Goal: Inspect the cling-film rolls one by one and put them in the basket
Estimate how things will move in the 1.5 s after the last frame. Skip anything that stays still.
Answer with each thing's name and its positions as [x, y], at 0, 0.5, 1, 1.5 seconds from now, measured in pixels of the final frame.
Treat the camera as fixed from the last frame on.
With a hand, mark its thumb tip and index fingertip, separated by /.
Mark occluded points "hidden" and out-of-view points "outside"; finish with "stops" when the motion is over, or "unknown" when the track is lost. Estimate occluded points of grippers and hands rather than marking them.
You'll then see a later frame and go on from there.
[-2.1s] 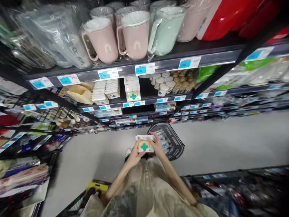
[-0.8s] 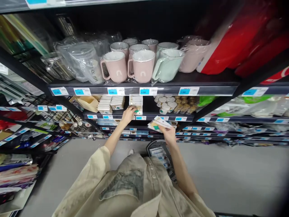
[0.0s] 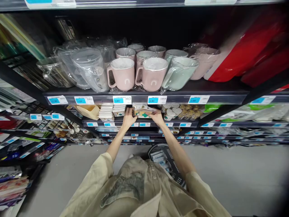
right hand: [146, 113]/[147, 112] [140, 114]/[141, 109] unknown

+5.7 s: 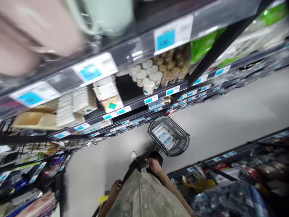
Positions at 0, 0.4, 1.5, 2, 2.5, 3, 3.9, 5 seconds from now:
cotton swab pack with green clover label: hidden [115, 178] [133, 177] [145, 177] [153, 177] [154, 187] [151, 187] [148, 178]
left hand: [126, 184]/[126, 184] [110, 176]/[114, 168] [135, 186]/[128, 163] [148, 189]/[138, 163] [152, 192]/[144, 167] [151, 193]/[147, 173] [151, 200]/[145, 173] [141, 190]/[142, 178]
right hand: [148, 162]/[149, 166] [113, 176]/[117, 178] [135, 174]/[135, 169] [146, 175]/[147, 171] [159, 176]/[157, 170] [155, 177]/[157, 179] [154, 183]/[157, 186] [151, 174]/[149, 169]

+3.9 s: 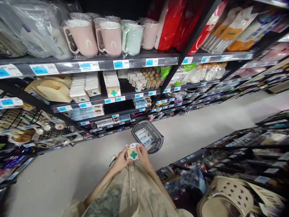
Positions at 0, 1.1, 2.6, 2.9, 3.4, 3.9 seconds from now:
cotton swab pack with green clover label: [133, 153] [132, 146] [115, 91] stops
left hand: [132, 161]/[129, 145] [126, 154]/[127, 147] [110, 91]/[109, 90] [110, 91]/[108, 91] [111, 97]/[108, 94] [125, 139]/[128, 136]
right hand: [136, 146]/[137, 151] [134, 140]/[133, 142] [118, 90]/[121, 92] [118, 92]/[121, 94] [116, 90]/[121, 82] [118, 131]/[120, 135]

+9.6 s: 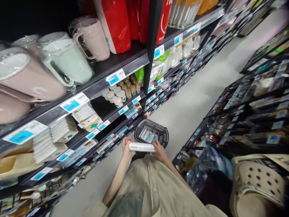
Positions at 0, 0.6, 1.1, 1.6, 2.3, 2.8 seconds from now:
blue and white cling-film roll: [142, 147] [153, 143] [151, 144] [164, 138] [168, 142] [165, 139]
left hand: [132, 139]/[129, 137] [148, 139]/[144, 134] [153, 139]/[151, 136] [163, 151]/[157, 139] [161, 156]/[161, 149] [161, 150]/[156, 141]
right hand: [153, 149]/[149, 143] [160, 147]/[158, 141] [152, 151]/[150, 141] [168, 130]/[167, 129] [176, 128]/[174, 130] [175, 127]/[176, 129]

